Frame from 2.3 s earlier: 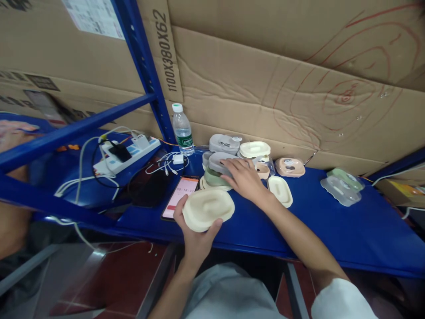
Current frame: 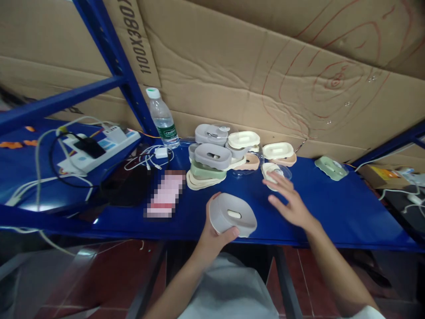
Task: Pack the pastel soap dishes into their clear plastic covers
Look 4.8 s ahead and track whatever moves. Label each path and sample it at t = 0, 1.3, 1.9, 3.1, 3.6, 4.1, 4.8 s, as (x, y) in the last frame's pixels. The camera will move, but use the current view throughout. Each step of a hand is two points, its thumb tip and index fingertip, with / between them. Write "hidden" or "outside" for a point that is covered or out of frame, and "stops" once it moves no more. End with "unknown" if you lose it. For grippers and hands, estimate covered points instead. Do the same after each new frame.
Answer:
gray soap dish: (232, 214) (280, 149) stops
cream soap dish tray: hidden (238, 189) (252, 185) stops
green soap dish: (331, 167) (331, 167) (325, 178) (227, 200) (232, 200) (236, 194) (235, 201)
clear plastic cover: (332, 166) (332, 166) (325, 176) (282, 145) (281, 148) (286, 157) (286, 157)
left hand: (237, 223)/(219, 194) (228, 202)/(230, 190) (240, 210)/(246, 200) (234, 216)/(214, 185) (237, 216)/(215, 182) (241, 205)/(216, 180) (244, 222)/(220, 183)
right hand: (266, 200)/(260, 182) (290, 154)/(288, 144) (319, 183)/(328, 176) (279, 155)/(288, 140) (276, 167)/(275, 151) (281, 172)/(277, 157) (246, 227)/(240, 209)

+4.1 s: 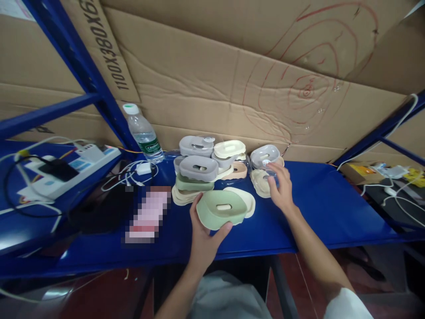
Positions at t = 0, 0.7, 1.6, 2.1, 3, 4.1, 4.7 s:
gray soap dish: (199, 168) (199, 168) (199, 168) (199, 168) (202, 169) (226, 213) (221, 215)
green soap dish: (221, 209) (221, 217) (264, 152) stops
cream soap dish tray: hidden hidden (229, 208) (241, 203) (273, 210) (288, 205) (288, 205)
left hand: (228, 220)/(201, 195) (231, 239)/(206, 198) (234, 219)/(213, 194) (229, 227)/(233, 208) (194, 183)/(197, 170) (222, 230)/(229, 221) (195, 195)/(199, 181)
right hand: (266, 180)/(262, 166) (233, 244)/(225, 226) (244, 231)/(238, 207) (241, 214)/(237, 200) (253, 238)/(247, 222) (240, 229)/(233, 217) (237, 230)/(231, 214)

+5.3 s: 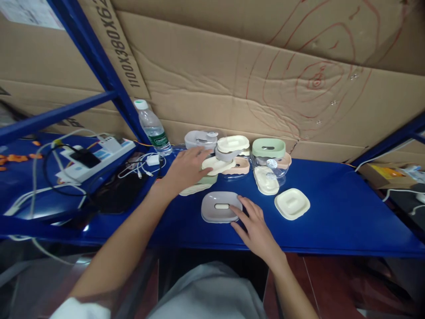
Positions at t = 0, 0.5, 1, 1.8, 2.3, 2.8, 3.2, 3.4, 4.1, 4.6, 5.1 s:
gray soap dish: (221, 207) (221, 207) (224, 207) (226, 203) (232, 201) (325, 188) (317, 184) stops
cream soap dish tray: (266, 181) (266, 181) (266, 181) (266, 181) (266, 181) (266, 181) (266, 181) (266, 181) (266, 181) (265, 180) (245, 195)
clear plastic cover: (205, 138) (208, 146) (225, 203) (227, 201) (233, 199) (325, 185) (317, 182) stops
left hand: (210, 166)/(212, 150) (206, 157)/(208, 144) (215, 221)/(221, 202) (215, 218)/(222, 203) (216, 219)/(211, 189) (216, 219)/(221, 200) (216, 219)/(222, 207) (217, 220)/(223, 209) (223, 214)/(227, 206) (272, 216)/(277, 200) (242, 213)/(241, 205)
right hand: (234, 223)/(229, 207) (236, 222)/(242, 197) (235, 223)/(233, 200) (235, 219)/(235, 198) (242, 217)/(241, 200) (322, 204)/(342, 194) (298, 201)/(304, 189) (290, 216)/(290, 204) (276, 179)/(282, 163) (275, 179)/(288, 163) (273, 179)/(289, 164)

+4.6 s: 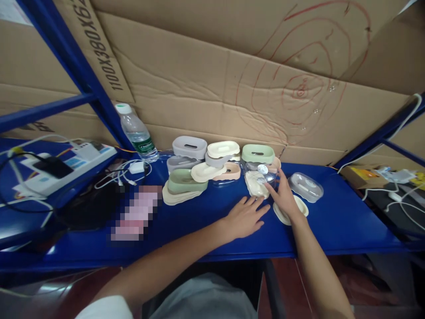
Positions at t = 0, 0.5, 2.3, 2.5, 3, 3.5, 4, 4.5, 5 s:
clear plastic cover: (264, 182) (260, 185) (251, 187) (251, 187) (251, 187) (251, 187) (252, 188) (236, 194) (236, 194)
cream soap dish tray: (256, 185) (236, 202) (205, 211) (205, 212) (209, 215) (209, 215) (209, 215) (209, 215) (211, 221)
left hand: (264, 223)/(269, 206) (234, 221)/(233, 213) (195, 228)/(201, 219) (196, 227)/(202, 216) (182, 227)/(188, 220) (194, 230)/(195, 220) (196, 232)/(205, 219) (198, 229)/(201, 227) (200, 234)/(203, 230)
right hand: (266, 185)/(278, 168) (264, 185)/(279, 169) (183, 277)/(155, 276) (221, 221)/(211, 216) (251, 192)/(244, 184) (255, 186)/(253, 178) (248, 191)/(247, 188) (244, 197)/(239, 188) (260, 165)/(260, 158)

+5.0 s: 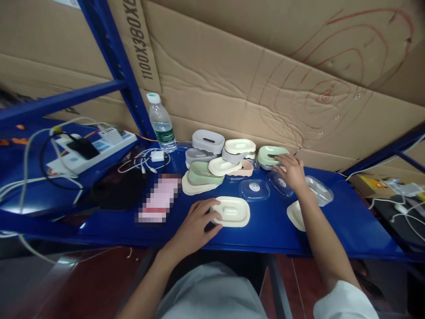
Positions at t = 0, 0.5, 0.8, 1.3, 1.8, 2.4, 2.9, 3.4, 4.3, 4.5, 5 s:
clear plastic cover: (254, 190) (254, 190) (254, 190) (253, 193) (229, 211) (229, 214) (348, 224) stops
green soap dish: (272, 157) (229, 208) (229, 209) (229, 213) (226, 213) (227, 217) (348, 226) (344, 225) stops
cream soap dish tray: (297, 215) (297, 215) (297, 215) (297, 215) (297, 215) (297, 215) (297, 215) (307, 213) (261, 204) stops
cream soap dish tray: (230, 211) (229, 225) hidden hidden hidden hidden hidden hidden hidden hidden hidden
green soap dish: (205, 174) (205, 174) (205, 174) (205, 174) (205, 174) (205, 174) (205, 174) (207, 174) (206, 175) (210, 178) (224, 190)
cream soap dish tray: (199, 186) (199, 186) (199, 186) (199, 186) (199, 186) (199, 186) (199, 186) (199, 186) (209, 184) (211, 188) (204, 185)
left hand: (218, 222)/(221, 219) (221, 226)/(225, 208) (222, 227)/(227, 211) (222, 227)/(226, 209) (222, 228)/(220, 194) (221, 231)/(222, 195) (219, 222)/(225, 209) (203, 184)/(203, 172) (201, 187)/(202, 175) (203, 188)/(205, 185) (215, 201)/(217, 199)
right hand: (276, 164)/(276, 156) (234, 229)/(230, 217) (232, 230)/(226, 220) (254, 206)/(253, 189) (228, 231)/(224, 210) (229, 235)/(221, 212) (335, 222)/(361, 219) (304, 216)/(311, 205) (263, 218)/(264, 203) stops

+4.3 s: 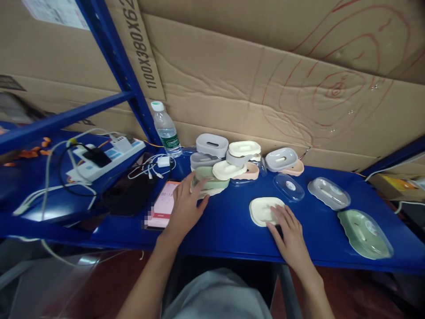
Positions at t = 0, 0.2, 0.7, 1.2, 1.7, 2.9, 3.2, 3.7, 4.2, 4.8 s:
clear plastic cover: (289, 187) (289, 187) (289, 187) (289, 187) (289, 187) (289, 187) (289, 187) (289, 187) (281, 193) (253, 211)
green soap dish: (211, 180) (214, 183) (228, 195) (240, 220) (240, 214) (264, 213) (255, 210) (249, 213) (249, 216) (250, 219)
cream soap dish tray: (212, 191) (214, 194) (207, 192) (207, 202) stops
left hand: (205, 193)/(206, 181) (206, 194)/(209, 191) (219, 208)/(221, 206) (229, 235)/(231, 236) (228, 231)/(234, 223) (255, 230)/(260, 221) (246, 225)/(251, 217) (242, 230)/(243, 223) (240, 229)/(239, 202) (240, 230)/(239, 199)
right hand: (270, 226)/(271, 209) (269, 226)/(270, 209) (268, 228)/(268, 210) (272, 224)/(275, 209) (271, 227)/(274, 208) (271, 232)/(274, 220) (268, 226)/(262, 214) (290, 203)/(294, 188) (283, 206)/(290, 193) (273, 229)/(265, 209)

